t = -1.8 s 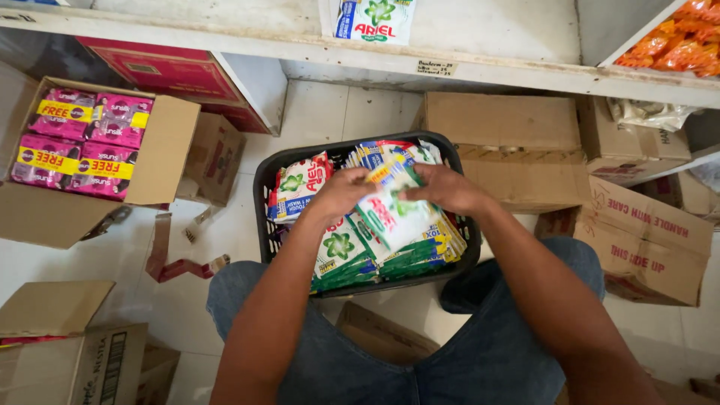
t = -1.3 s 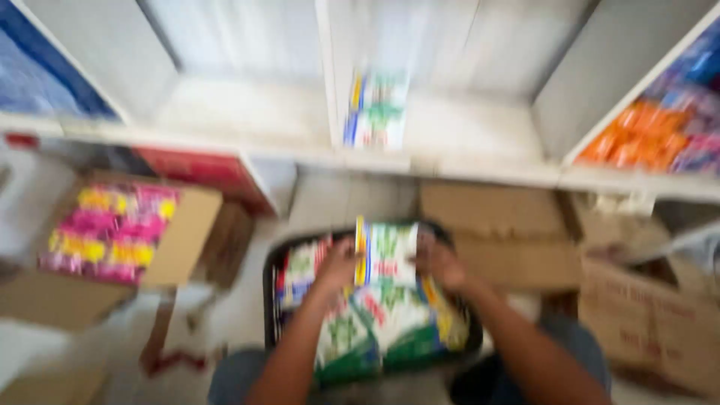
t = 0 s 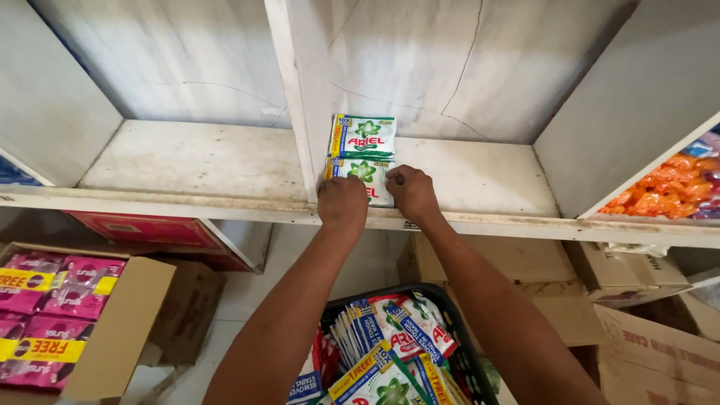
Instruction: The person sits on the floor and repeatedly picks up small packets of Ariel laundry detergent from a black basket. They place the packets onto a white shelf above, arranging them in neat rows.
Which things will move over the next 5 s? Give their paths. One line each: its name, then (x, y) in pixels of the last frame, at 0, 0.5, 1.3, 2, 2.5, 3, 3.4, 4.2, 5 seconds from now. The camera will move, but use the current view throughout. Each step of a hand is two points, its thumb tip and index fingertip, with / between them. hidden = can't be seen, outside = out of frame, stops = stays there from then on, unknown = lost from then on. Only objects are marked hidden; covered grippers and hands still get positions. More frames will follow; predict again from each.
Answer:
green and white Ariel detergent packet: (382, 385) (382, 385) (382, 369) (390, 365) (391, 357) (390, 338) (389, 305) (368, 133) (363, 136)
left hand: (352, 187)/(349, 188) (350, 187)/(346, 181) (365, 363)/(355, 356) (365, 376)/(362, 372) (367, 382)/(366, 366) (363, 361)/(362, 347) (357, 320)/(355, 308) (345, 146)/(348, 120) (352, 144)/(351, 135)
right hand: (388, 182)/(390, 175) (389, 181)/(391, 179) (408, 377)/(418, 365) (420, 373)/(419, 360) (422, 370)/(430, 360) (423, 351)/(420, 339) (424, 312)/(416, 299) (393, 134)/(401, 123) (388, 142)/(385, 135)

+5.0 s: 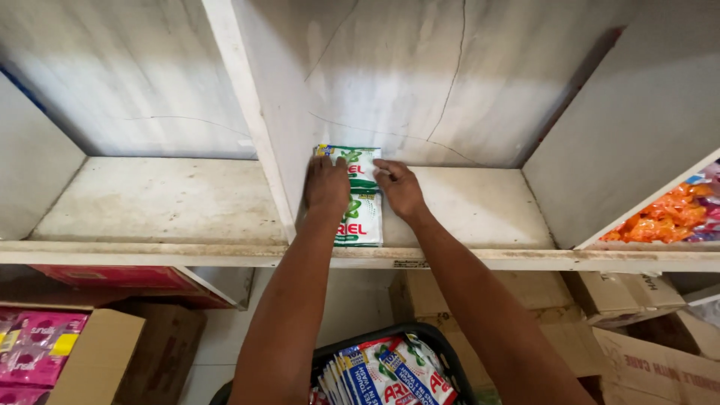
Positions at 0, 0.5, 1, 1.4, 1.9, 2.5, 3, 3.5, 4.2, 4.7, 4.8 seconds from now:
green and white Ariel detergent packet: outside outside outside outside outside outside outside outside (355, 238) (338, 205) (338, 206)
left hand: (341, 174)/(339, 165) (340, 179)/(338, 172) (345, 218)/(345, 218) (336, 382)/(330, 378) outside outside/(368, 404) (365, 397)/(363, 392) (359, 404)/outside (321, 235)/(316, 215) (325, 221)/(322, 212) (323, 219)/(321, 213)
right hand: (377, 172)/(374, 164) (369, 175)/(370, 163) (382, 183)/(379, 176) (375, 382)/(372, 371) outside outside/(420, 395) outside/(429, 404) (423, 394)/(423, 392) (386, 219)/(388, 220) (368, 199)/(379, 194) (368, 199)/(378, 194)

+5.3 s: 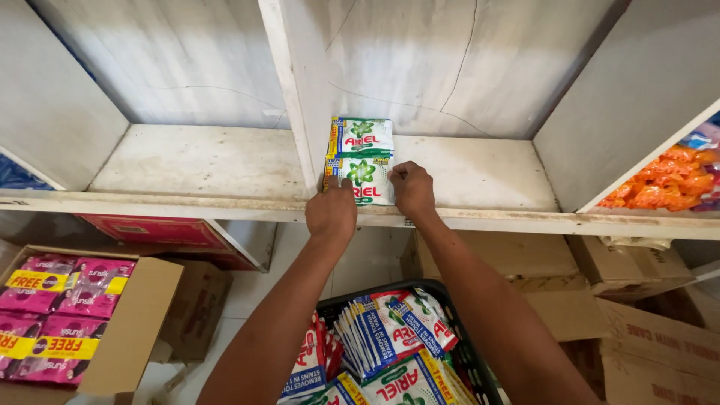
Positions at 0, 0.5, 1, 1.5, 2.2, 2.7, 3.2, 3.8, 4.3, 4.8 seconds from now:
green and white Ariel detergent packet: (401, 386) (401, 386) (403, 368) (367, 372) (390, 338) (389, 326) (386, 269) (378, 148) (365, 164) (361, 168)
left hand: (344, 194)/(343, 186) (368, 293)/(361, 281) (349, 376)/(339, 366) (374, 378)/(369, 366) (361, 368)/(359, 364) (359, 357)/(360, 355) (352, 296)/(349, 294) (348, 146)/(343, 139) (342, 177)/(336, 167) (339, 182)/(335, 176)
right hand: (390, 172)/(395, 172) (408, 200)/(406, 193) (417, 376)/(417, 368) outside/(392, 402) (414, 351)/(416, 338) (420, 349)/(419, 342) (419, 282)/(412, 276) (403, 147)/(419, 138) (389, 157)/(396, 154) (385, 162)/(392, 160)

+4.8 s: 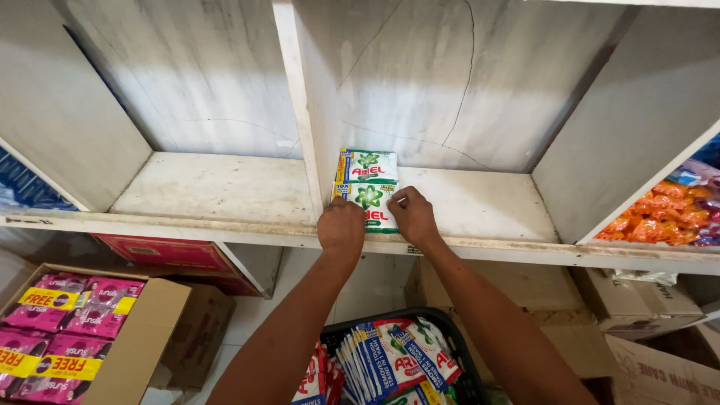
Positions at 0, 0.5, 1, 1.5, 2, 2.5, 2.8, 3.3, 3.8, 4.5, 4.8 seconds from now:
green and white Ariel detergent packet: outside outside outside outside (397, 391) (392, 347) (394, 332) (386, 181) (365, 155) (368, 157) (363, 166)
left hand: (345, 220)/(342, 215) (360, 277)/(354, 278) outside/(351, 402) outside (393, 396)/(390, 386) (372, 365)/(372, 338) (372, 363)/(355, 316) (361, 191)/(359, 183) (356, 169)/(351, 168) (356, 169)/(351, 170) (358, 223)/(358, 221)
right hand: (389, 203)/(396, 201) (403, 228)/(407, 224) outside outside (411, 391)/(404, 385) (421, 358)/(417, 343) (428, 339)/(428, 323) (415, 187)/(419, 185) (392, 160)/(394, 160) stops

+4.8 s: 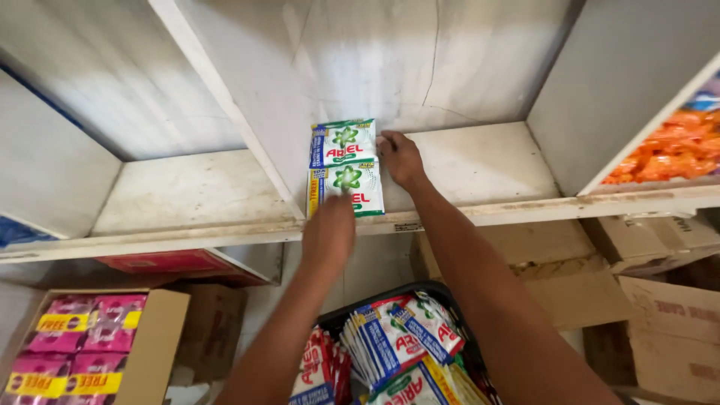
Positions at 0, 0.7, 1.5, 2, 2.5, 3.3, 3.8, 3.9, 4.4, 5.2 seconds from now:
green and white Ariel detergent packet: (407, 389) (407, 389) outside (407, 362) (401, 355) (380, 239) (353, 121) (352, 130) (348, 125) (337, 130)
left hand: (344, 213)/(344, 209) (357, 367)/(359, 364) outside/(374, 397) (377, 373)/(374, 368) (372, 369)/(373, 367) (349, 257)/(334, 235) (331, 129)/(328, 126) (336, 132)/(332, 130) (334, 142)/(332, 146) (339, 258)/(341, 244)
right hand: (381, 139)/(383, 134) (420, 375)/(419, 365) (425, 388)/(421, 372) (430, 369)/(424, 349) (425, 358)/(423, 348) (420, 236)/(425, 220) (381, 125)/(380, 123) (376, 129)/(374, 125) (375, 130)/(373, 129) (403, 147)/(402, 141)

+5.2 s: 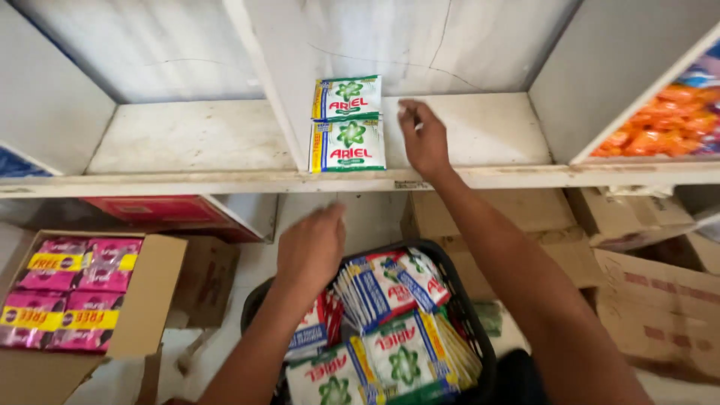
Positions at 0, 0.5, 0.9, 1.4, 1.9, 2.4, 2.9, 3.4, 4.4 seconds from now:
green and white Ariel detergent packet: (402, 358) (402, 358) (396, 343) (396, 330) (389, 290) (373, 251) (351, 127) (342, 125) (340, 134)
left hand: (339, 220)/(341, 207) (366, 327)/(364, 327) (397, 338)/(396, 328) (371, 312)/(366, 306) (363, 302)/(365, 303) (349, 272)/(342, 258) (316, 131)/(314, 124) (321, 146)/(315, 137) (330, 218)/(329, 204)
right hand: (405, 110)/(404, 103) (415, 331)/(417, 328) (417, 337)/(411, 314) (420, 336)/(432, 325) (418, 297)/(411, 286) (416, 257)/(403, 241) (378, 136)/(393, 141) (374, 130)/(377, 126) (381, 134)/(382, 125)

